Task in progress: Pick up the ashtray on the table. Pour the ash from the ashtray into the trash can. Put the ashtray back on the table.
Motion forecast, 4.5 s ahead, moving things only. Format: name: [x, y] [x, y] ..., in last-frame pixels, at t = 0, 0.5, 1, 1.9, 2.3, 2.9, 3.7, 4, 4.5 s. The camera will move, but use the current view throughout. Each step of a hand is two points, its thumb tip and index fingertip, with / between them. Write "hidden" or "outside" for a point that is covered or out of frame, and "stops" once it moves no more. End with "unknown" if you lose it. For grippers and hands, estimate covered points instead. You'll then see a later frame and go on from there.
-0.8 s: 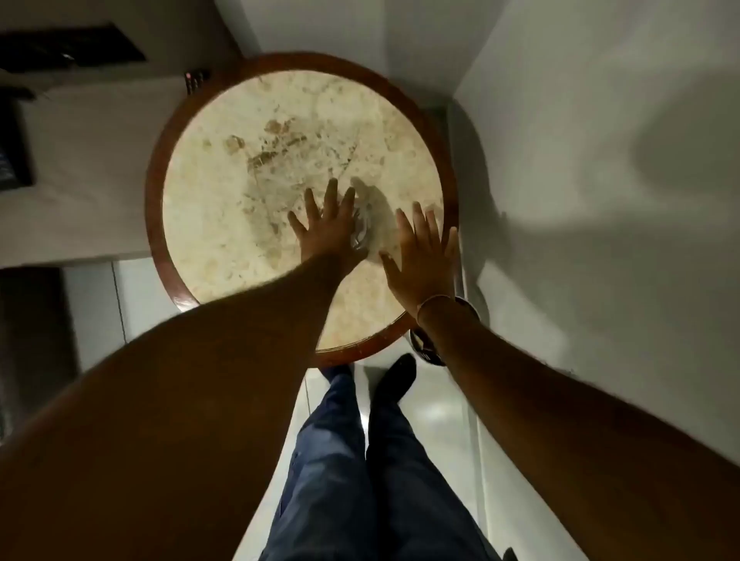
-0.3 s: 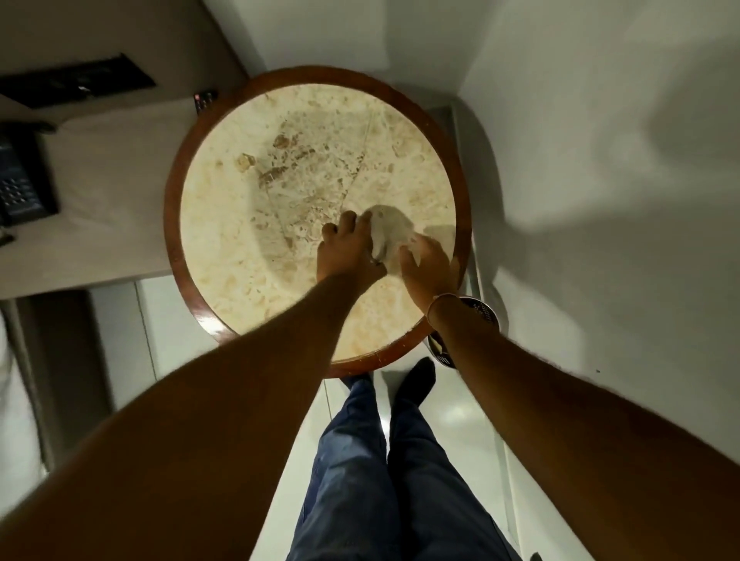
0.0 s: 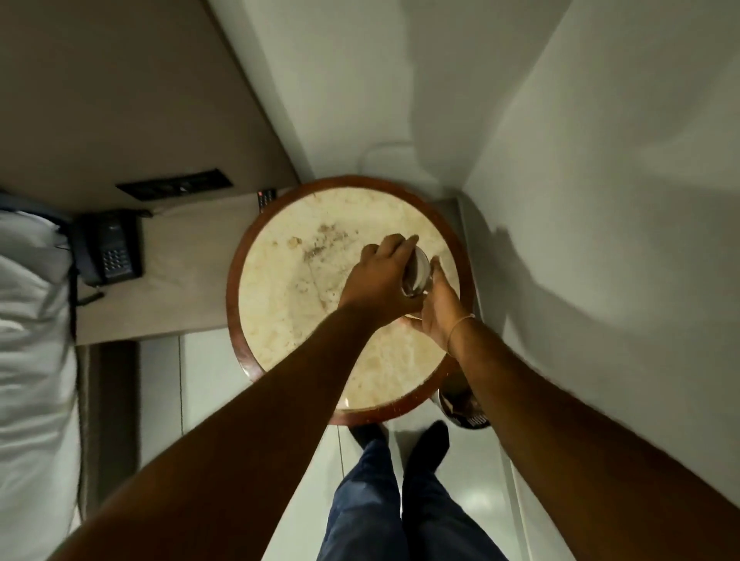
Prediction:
steel ashtray bowl: [414, 274] [454, 232] [486, 293] [488, 400] [481, 399] [476, 397] [478, 395] [497, 398] [468, 361]
steel ashtray lid ring: [409, 271] [443, 225] [442, 270] [442, 429] [443, 427] [439, 434] [438, 432] [453, 422] [461, 359]
left hand: [422, 302]/[410, 238] [453, 273]/[458, 177] [469, 301]/[435, 230] [455, 450]/[439, 403] [458, 447]/[441, 400] [449, 455]/[434, 409] [448, 454]/[432, 408] [472, 443]/[450, 393] [476, 386]/[452, 328]
right hand: [434, 261]/[402, 277] [457, 185]/[418, 190] [511, 265]/[465, 274] [474, 387]/[491, 383] [461, 395]/[487, 383] [457, 395]/[484, 380] [458, 391]/[479, 389] [516, 384]/[495, 384] [476, 346]/[449, 344]

